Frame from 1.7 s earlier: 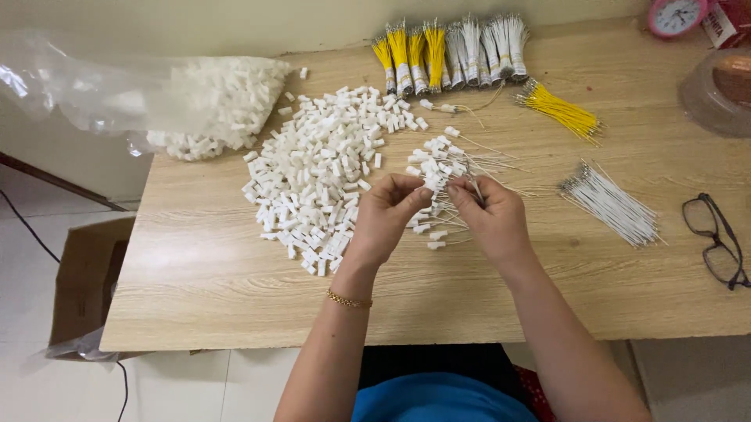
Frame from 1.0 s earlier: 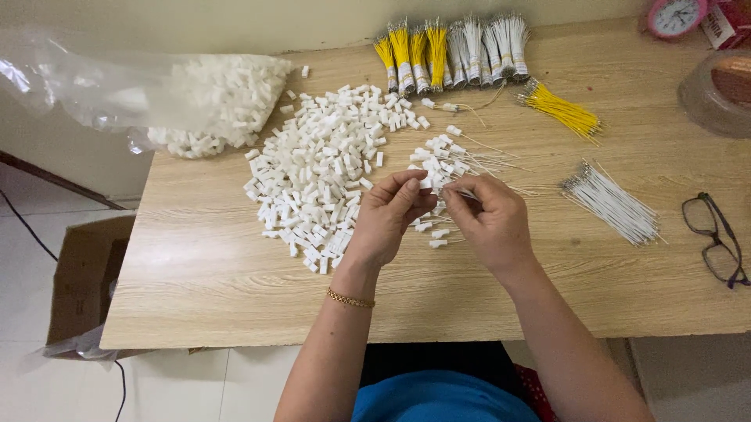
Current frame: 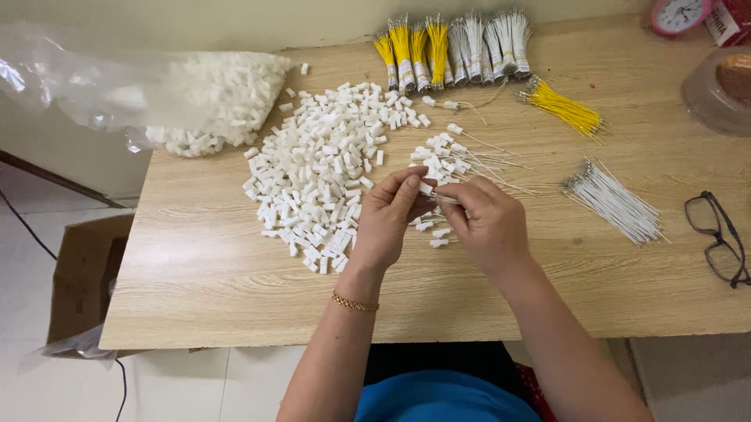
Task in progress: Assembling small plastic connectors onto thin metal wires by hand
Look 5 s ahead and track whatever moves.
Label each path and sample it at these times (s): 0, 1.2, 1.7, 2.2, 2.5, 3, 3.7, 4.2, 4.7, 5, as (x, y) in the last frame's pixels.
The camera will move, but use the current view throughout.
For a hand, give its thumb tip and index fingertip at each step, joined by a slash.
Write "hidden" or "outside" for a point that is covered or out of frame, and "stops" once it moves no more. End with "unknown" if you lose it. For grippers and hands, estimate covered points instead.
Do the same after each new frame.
small bunch of white wires: (462, 200) (456, 175) (467, 177) (460, 191) (459, 194) (465, 194) (465, 196) (462, 196) (462, 194) (456, 191)
left hand: (413, 179)/(425, 169) (395, 160)/(383, 152) (383, 157)/(383, 161) (401, 174)/(393, 162) (425, 184)/(429, 174) (433, 185)/(438, 185) (412, 178)/(418, 171) (417, 180)/(419, 172) (418, 180)/(420, 173) (424, 179)/(425, 172)
right hand: (443, 201)/(437, 192) (456, 182)/(449, 177) (461, 178)/(460, 183) (449, 191)/(445, 195) (446, 191)/(442, 194) (443, 193)/(445, 188) (449, 191)/(451, 198) (447, 190)/(452, 196) (448, 193)/(450, 198) (446, 186)/(451, 195)

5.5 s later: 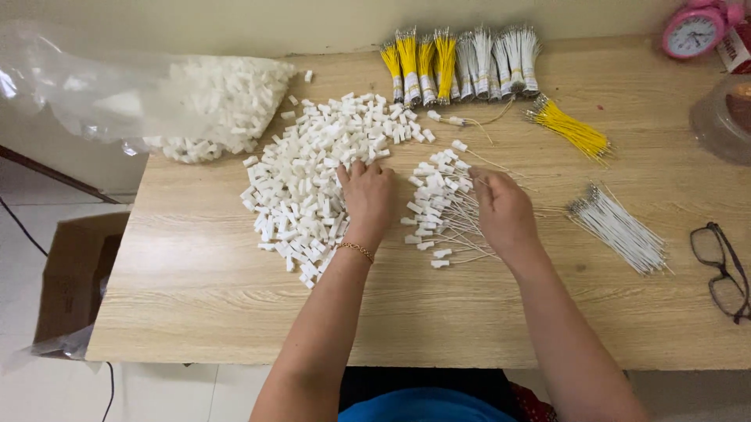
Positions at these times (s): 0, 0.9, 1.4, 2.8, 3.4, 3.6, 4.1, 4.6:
small bunch of white wires: (481, 185) (473, 230) (481, 225) (469, 223) (471, 184) (486, 179) (483, 216) (465, 236)
white plastic connector: hidden (450, 219) (430, 216) (444, 216) (462, 175) hidden hidden hidden
left hand: (387, 180)/(389, 181) (446, 217)/(448, 213) (438, 224)/(438, 206) (434, 207)/(439, 210) (379, 204)/(376, 197) (370, 205)/(371, 204) (365, 204)/(365, 206) (388, 209)/(387, 201)
right hand: (477, 178)/(471, 180) (458, 230)/(457, 226) (459, 218)/(459, 223) (457, 221)/(458, 225) (469, 187)/(464, 189) (484, 183)/(473, 175) (463, 217)/(463, 212) (442, 232)/(443, 225)

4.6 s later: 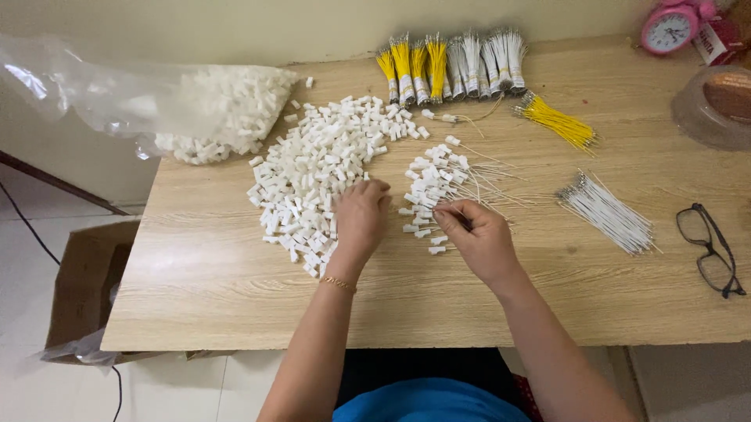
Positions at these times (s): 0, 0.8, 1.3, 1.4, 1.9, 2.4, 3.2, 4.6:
small bunch of white wires: (459, 217) (456, 214) (455, 213) (454, 212) (453, 208) (452, 199) (459, 184) (456, 216)
left hand: (387, 201)/(386, 193) (412, 191)/(412, 187) (417, 194)/(412, 190) (416, 193)/(411, 190) (422, 193)/(414, 188) (431, 193)/(422, 190) (387, 193)/(382, 191) (414, 194)/(417, 188)
right hand: (437, 214)/(438, 208) (446, 208)/(445, 208) (446, 205)/(445, 206) (445, 205)/(444, 206) (440, 206)/(437, 203) (447, 196)/(449, 206) (451, 185)/(452, 184) (438, 207)/(439, 214)

